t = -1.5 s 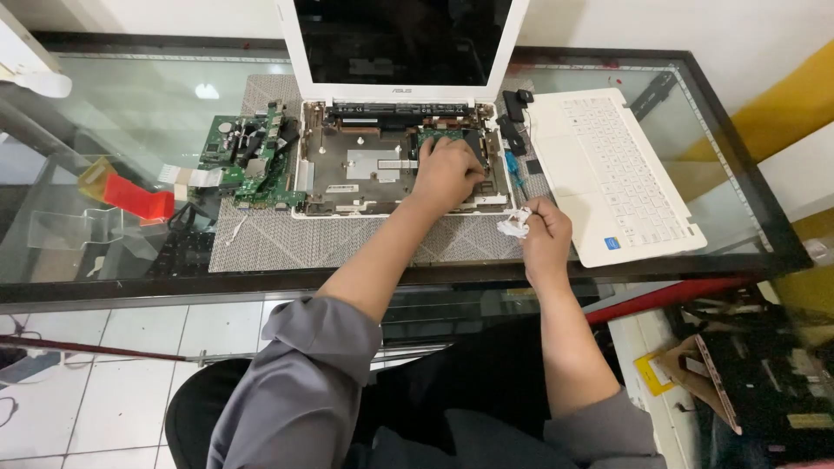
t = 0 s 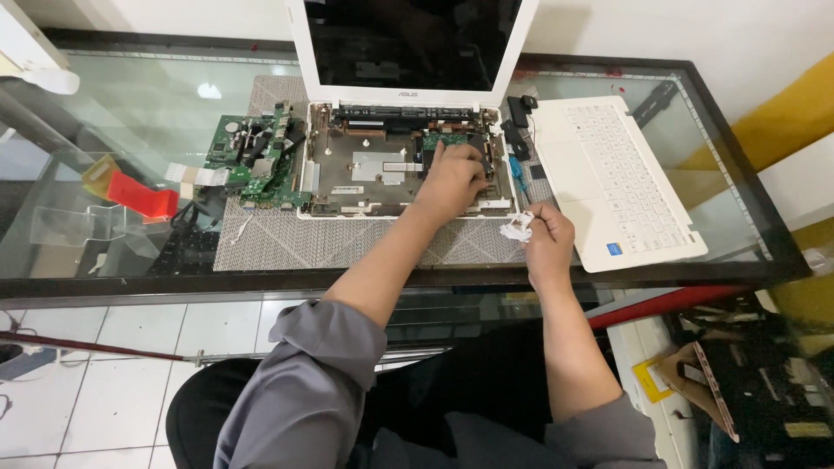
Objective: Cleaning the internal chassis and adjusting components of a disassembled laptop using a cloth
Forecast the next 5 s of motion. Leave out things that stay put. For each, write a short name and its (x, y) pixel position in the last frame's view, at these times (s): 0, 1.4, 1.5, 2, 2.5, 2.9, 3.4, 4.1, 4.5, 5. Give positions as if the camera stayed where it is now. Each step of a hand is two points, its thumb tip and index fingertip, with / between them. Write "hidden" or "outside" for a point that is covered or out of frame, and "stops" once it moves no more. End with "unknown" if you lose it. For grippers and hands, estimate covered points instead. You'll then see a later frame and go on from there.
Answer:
crumpled white tissue: (517, 228) (518, 227) (519, 228) (513, 228) (493, 226) (485, 231) stops
left hand: (485, 185)/(481, 183) (476, 185)/(483, 177) (475, 201)/(487, 176) (450, 266)/(431, 224) stops
right hand: (533, 223)/(519, 226) (534, 223)/(519, 223) (534, 223)/(519, 224) (537, 225)/(519, 225) (527, 226)/(512, 226) (513, 210)/(511, 199) (472, 174)/(454, 153) (524, 149)/(516, 139) (512, 152)/(508, 146) (508, 148)/(504, 145)

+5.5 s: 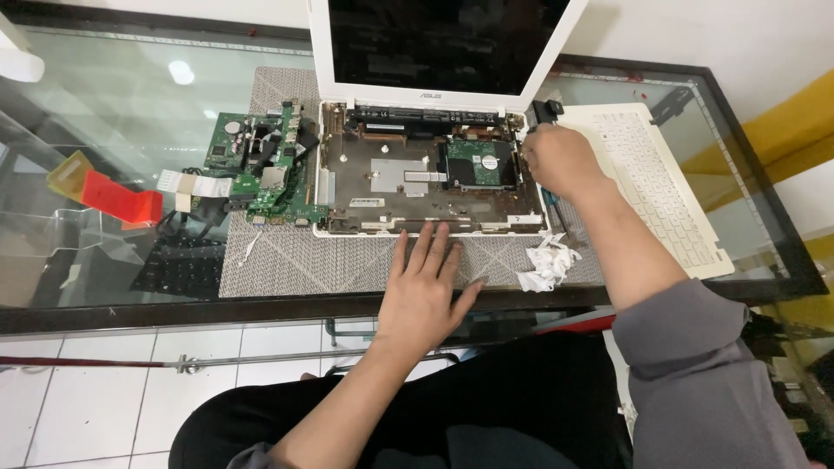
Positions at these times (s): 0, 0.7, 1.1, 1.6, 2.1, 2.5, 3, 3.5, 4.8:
right hand: (532, 156)/(530, 156) (507, 164)/(505, 161) (508, 155)/(511, 162) (497, 163)/(490, 147) (496, 159)/(491, 155) (488, 157)/(486, 156) (491, 150)/(489, 151) (490, 157)/(485, 157) (503, 188)/(500, 185)

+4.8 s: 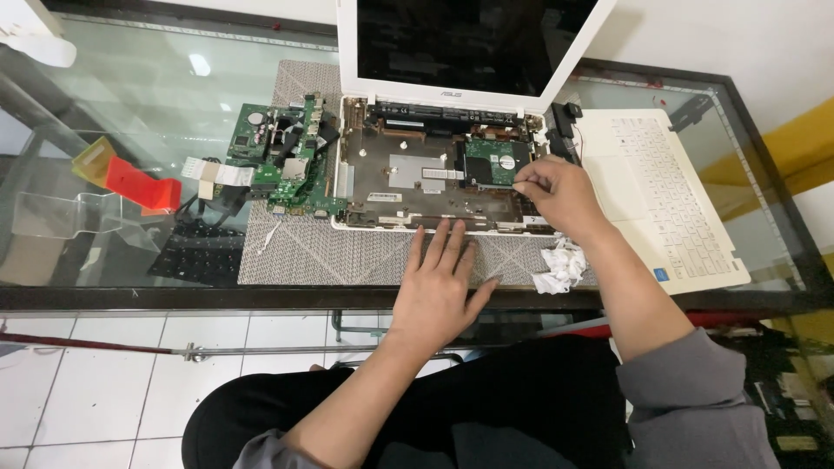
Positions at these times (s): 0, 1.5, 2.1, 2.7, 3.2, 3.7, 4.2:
crumpled white tissue: (560, 266) (560, 266) (560, 266) (583, 261) (609, 235) (602, 236) (606, 247)
right hand: (519, 188)/(516, 185) (519, 171)/(514, 166) (607, 218)/(599, 208) (573, 257)/(575, 238) (585, 216)/(586, 219) (590, 228)/(588, 214) (543, 228)/(538, 212)

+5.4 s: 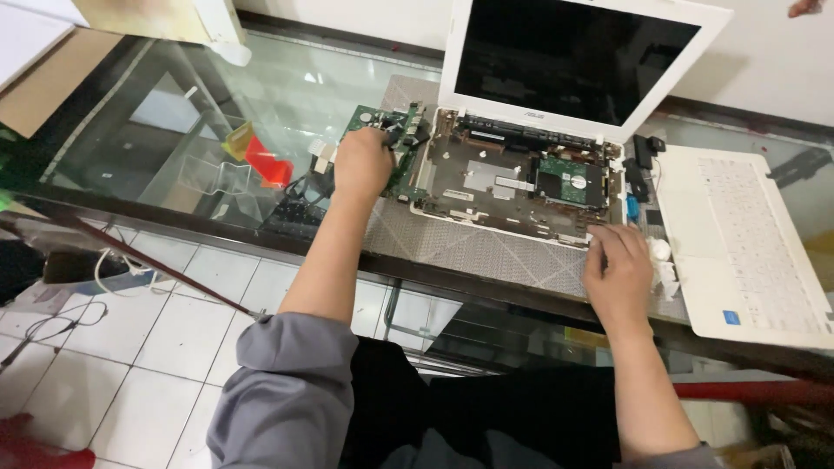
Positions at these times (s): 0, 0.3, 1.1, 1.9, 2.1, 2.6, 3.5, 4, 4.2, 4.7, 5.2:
crumpled white tissue: (663, 266) (663, 266) (663, 266) (663, 266) (663, 266) (663, 266) (663, 266) (663, 266) (663, 266) (654, 260) (528, 222)
short black strip: (390, 134) (388, 133) (412, 150) (559, 249) (566, 243) (574, 238) (598, 233) (613, 236) (632, 236) (657, 256) (537, 223)
left hand: (383, 153)/(387, 148) (379, 149)/(383, 142) (413, 155)/(417, 149) (550, 262)/(554, 255) (524, 224)/(524, 219) (486, 157)/(484, 156) (512, 197)/(506, 180) (530, 278)/(518, 245) (526, 279)/(515, 252) stops
right hand: (595, 239)/(589, 230) (595, 240)/(589, 231) (597, 240)/(592, 230) (569, 251)/(563, 243) (565, 246)/(569, 238) (568, 241)/(577, 237) (587, 235)/(595, 236) (589, 234)/(603, 240) (610, 227)/(614, 235) (639, 254)/(659, 243) (528, 228)/(529, 214)

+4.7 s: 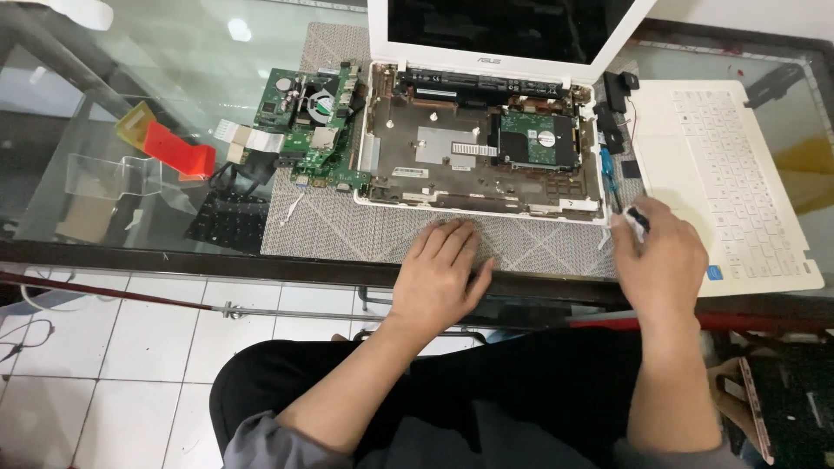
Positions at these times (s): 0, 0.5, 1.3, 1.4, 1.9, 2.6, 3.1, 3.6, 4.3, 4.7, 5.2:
crumpled white tissue: (635, 224) (493, 204) (448, 200) (484, 201) (433, 196) (548, 217) (521, 238) (513, 235) (515, 235) (519, 235) (517, 228)
short black strip: (637, 218) (504, 202) (466, 197) (499, 200) (446, 194) (591, 204) (561, 224) (536, 243) stops
right hand: (617, 218)/(637, 202) (493, 209)/(492, 191) (448, 211)/(461, 204) (486, 210)/(493, 210) (431, 207)/(444, 204) (573, 193)/(567, 186) (549, 221)/(542, 239) (525, 243)/(533, 228) (510, 242)/(529, 233) (508, 242)/(532, 231) (519, 244)/(532, 232)

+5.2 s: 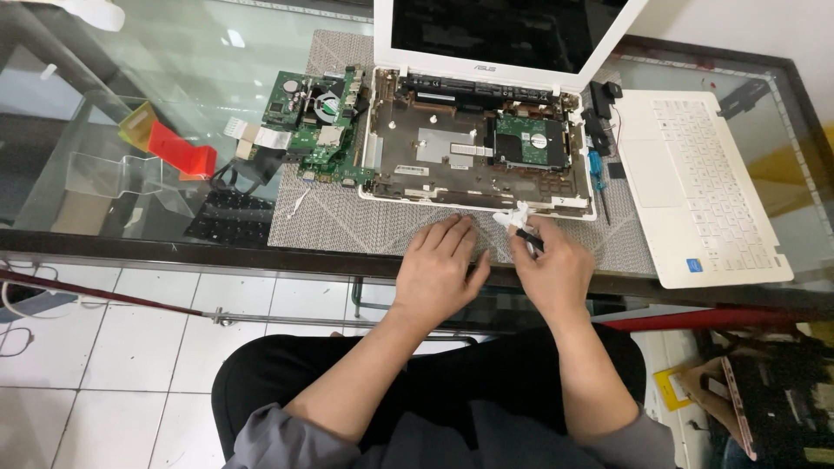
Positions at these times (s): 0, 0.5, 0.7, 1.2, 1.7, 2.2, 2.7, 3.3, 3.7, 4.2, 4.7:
crumpled white tissue: (513, 221) (502, 194) (488, 187) (428, 189) (528, 199) (532, 227) stops
short black strip: (529, 238) (530, 196) (503, 193) (440, 189) (547, 209) (563, 236) (559, 233) (559, 234) (561, 233) (561, 229) (562, 226)
left hand: (488, 253)/(476, 230) (488, 253)/(475, 231) (489, 253)/(474, 230) (482, 259)/(466, 244) (488, 252)/(476, 228) (497, 254)/(472, 207) stops
right hand: (515, 237)/(527, 225) (506, 195)/(523, 187) (489, 199)/(503, 195) (430, 197)/(436, 193) (533, 208)/(543, 199) (548, 226)/(560, 223) (543, 229)/(555, 225) (542, 227)/(554, 224) (544, 225)/(554, 223) (546, 223)/(557, 219) (550, 223)/(555, 221)

